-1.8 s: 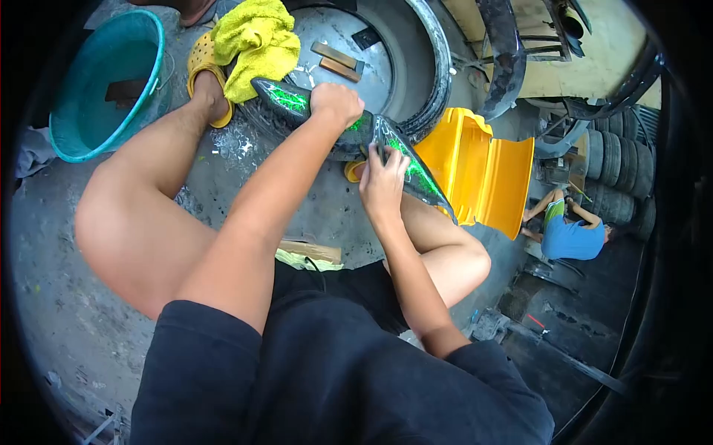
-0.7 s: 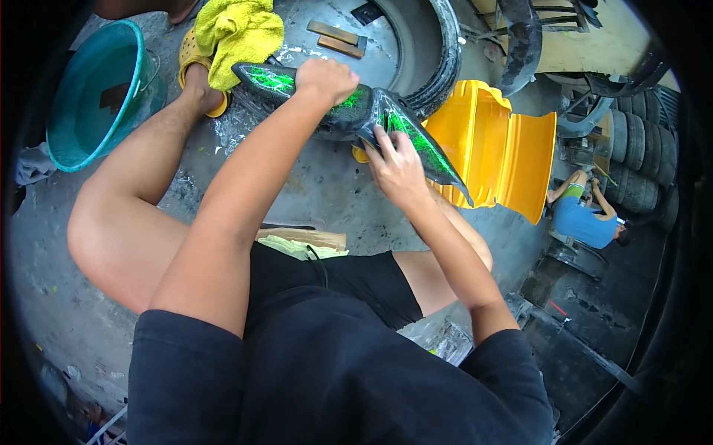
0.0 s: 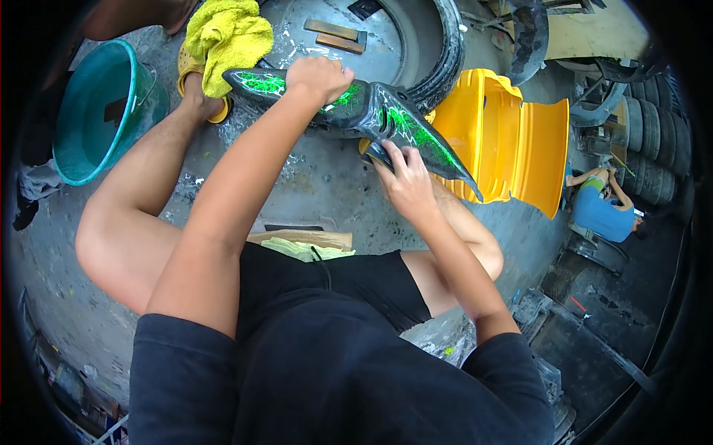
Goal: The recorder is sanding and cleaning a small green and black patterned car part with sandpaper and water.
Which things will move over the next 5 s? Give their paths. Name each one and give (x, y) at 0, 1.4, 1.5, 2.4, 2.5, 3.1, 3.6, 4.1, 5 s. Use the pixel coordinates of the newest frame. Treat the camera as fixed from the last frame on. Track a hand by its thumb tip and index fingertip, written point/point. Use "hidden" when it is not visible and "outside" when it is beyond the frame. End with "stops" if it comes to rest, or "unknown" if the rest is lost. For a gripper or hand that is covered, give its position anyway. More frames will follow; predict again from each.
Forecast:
green and black patterned car part: (362, 107) (363, 105) (364, 104) (386, 101) (387, 105) (384, 104) (382, 100) (382, 92) (394, 90)
blue sanding block with dark sandpaper: (379, 156) (391, 160) (393, 162) (410, 114) (406, 133) (412, 126) (409, 119) (408, 94) (428, 164)
left hand: (352, 69)/(329, 73) (370, 80)/(342, 75) (371, 77)/(341, 75) (393, 78)/(362, 82) (401, 79)/(362, 79) (393, 75)/(354, 75) (390, 77)/(358, 79) (390, 73)/(356, 77) (395, 81)/(385, 63)
right hand: (385, 172)/(379, 160) (388, 154)/(394, 141) (396, 152)/(397, 139) (405, 114)/(422, 105) (398, 130)/(415, 122) (407, 121)/(424, 112) (405, 116)/(420, 107) (404, 93)/(415, 83) (439, 161)/(442, 155)

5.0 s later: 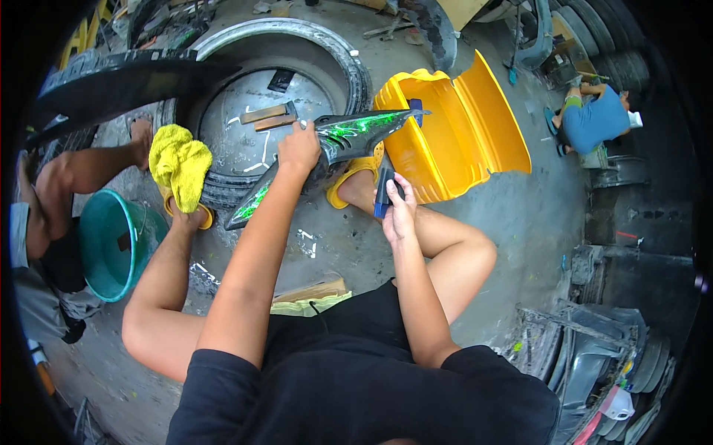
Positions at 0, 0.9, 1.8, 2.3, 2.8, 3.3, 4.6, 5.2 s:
green and black patterned car part: (326, 141) (270, 174) (276, 174) (277, 173) (277, 172) (276, 173) (270, 173) (266, 179)
blue sanding block with dark sandpaper: (384, 189) (342, 174) (322, 164) (348, 165) (341, 172) (316, 170) (281, 160) (280, 167)
left hand: (322, 134)/(309, 123) (279, 175)/(270, 139) (279, 149)/(257, 158) (279, 147)/(254, 155) (280, 147)/(258, 157) (280, 149)/(257, 159) (256, 145)/(252, 154) (245, 155)/(244, 159)
right hand: (390, 182)/(394, 174) (346, 187)/(337, 170) (343, 169)/(326, 173) (372, 173)/(345, 173) (358, 185)/(341, 182) (334, 182)/(317, 179) (280, 173)/(275, 157) (282, 185)/(277, 171)

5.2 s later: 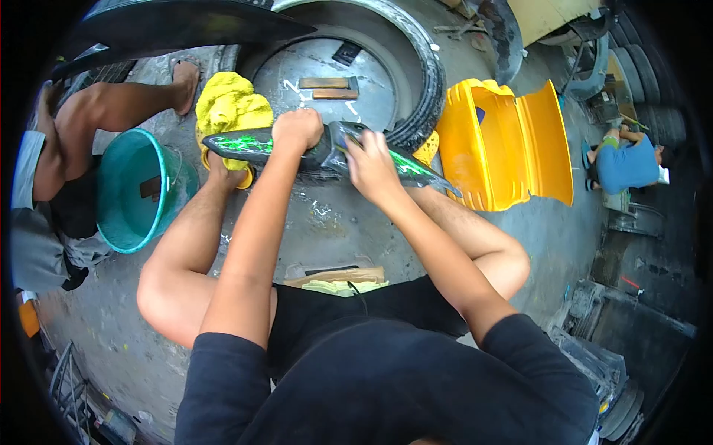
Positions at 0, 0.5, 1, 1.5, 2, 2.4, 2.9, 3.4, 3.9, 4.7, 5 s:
blue sanding block with dark sandpaper: (352, 140) (356, 143) (351, 136) (379, 171) (351, 160) (352, 161) (339, 153) (357, 164) (382, 185) (362, 159) (359, 137)
left hand: (313, 119)/(308, 122) (317, 112)/(310, 116) (322, 122)/(315, 125) (332, 118)/(319, 126) (323, 118)/(308, 129) (328, 118)/(309, 125) (325, 115)/(307, 124) (324, 116)/(309, 122) (326, 125)/(313, 129) (325, 118)/(316, 122) (333, 114)/(324, 119)
right hand: (350, 160)/(348, 143) (350, 157)/(348, 141) (346, 153)/(346, 136) (371, 186)/(368, 167) (344, 180)/(341, 161) (347, 181)/(347, 161) (334, 172)/(328, 159) (352, 176)/(348, 166) (363, 192)/(365, 174) (354, 168)/(356, 155) (356, 147)/(357, 133)

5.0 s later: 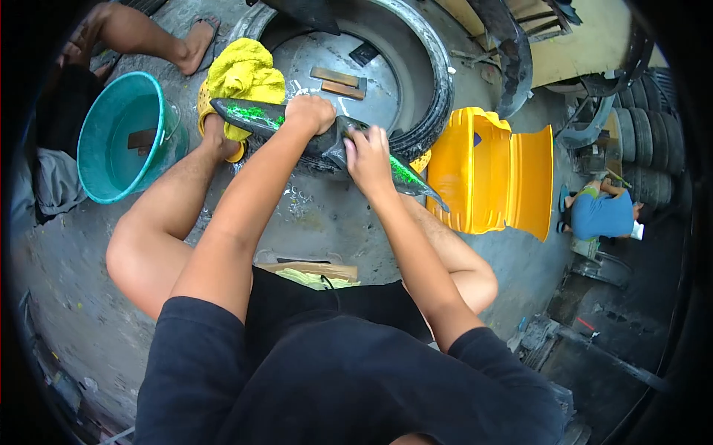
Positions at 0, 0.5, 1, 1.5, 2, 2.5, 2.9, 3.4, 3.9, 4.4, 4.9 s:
blue sanding block with dark sandpaper: (355, 136) (379, 171) (391, 177) (391, 174) (362, 158) (337, 153) (337, 158) (353, 182) (360, 185) (357, 176) (343, 143)
right hand: (350, 145)/(355, 132) (371, 170)/(373, 159) (382, 177)/(385, 166) (379, 174)/(381, 161) (356, 163)/(360, 151) (336, 165)/(339, 147) (340, 173)/(338, 158) (353, 189)/(352, 174) (360, 195)/(356, 176) (353, 187)/(354, 168) (340, 157)/(342, 142)

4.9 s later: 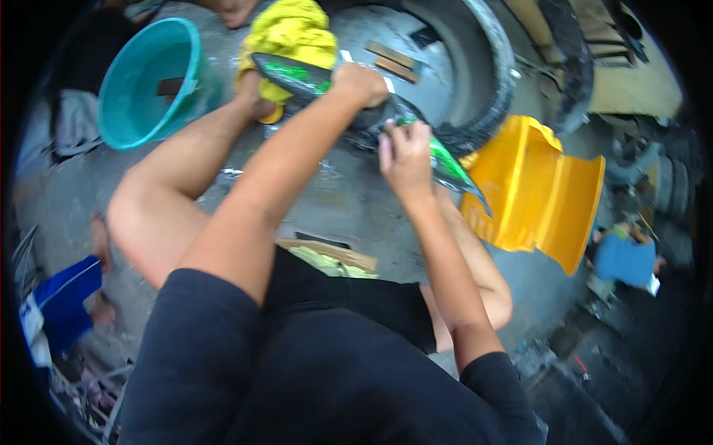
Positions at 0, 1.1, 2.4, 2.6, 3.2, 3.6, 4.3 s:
green and black patterned car part: (378, 116) (370, 117) (364, 120) (371, 120) (367, 121) (370, 122) (365, 116)
blue sanding block with dark sandpaper: (392, 129) (396, 120) (395, 111) (400, 141) (406, 117) (406, 148) (406, 137)
right hand: (387, 144)/(391, 127) (388, 125)/(395, 112) (386, 122)/(397, 109) (385, 143)/(395, 128) (392, 129)/(400, 118) (394, 156)/(402, 143) (397, 147)/(406, 133)

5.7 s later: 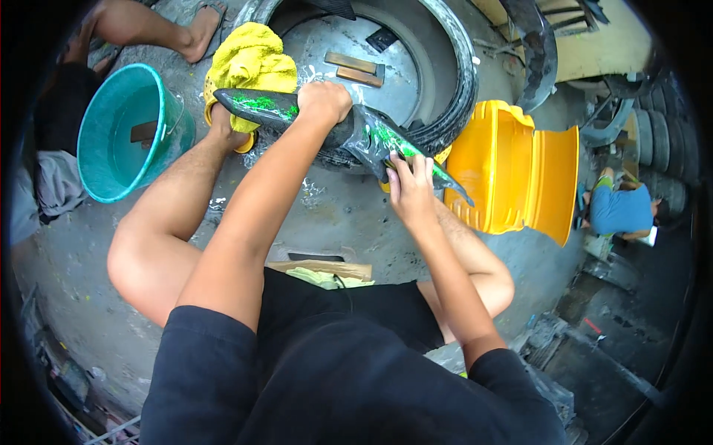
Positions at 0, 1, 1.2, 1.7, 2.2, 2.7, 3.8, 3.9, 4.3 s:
green and black patterned car part: (350, 128) (373, 128) (370, 136) (371, 132) (367, 132) (355, 130) stops
blue sanding block with dark sandpaper: (398, 164) (380, 102) (379, 135) (374, 109) (375, 109) (380, 122) (438, 165) (449, 168) (438, 165)
left hand: (339, 94)/(332, 96) (358, 86)/(360, 78) (354, 89)/(357, 82) (355, 91)/(352, 87) (357, 97)/(348, 96) (347, 98)/(340, 99) (341, 96)/(333, 96) stops
right hand: (386, 162)/(390, 146) (381, 115)/(372, 105) (382, 140)/(370, 130) (386, 125)/(367, 115) (379, 127)/(371, 113) (382, 134)/(381, 119) (437, 181)/(426, 167) (455, 185)/(439, 171) (449, 176)/(427, 168)

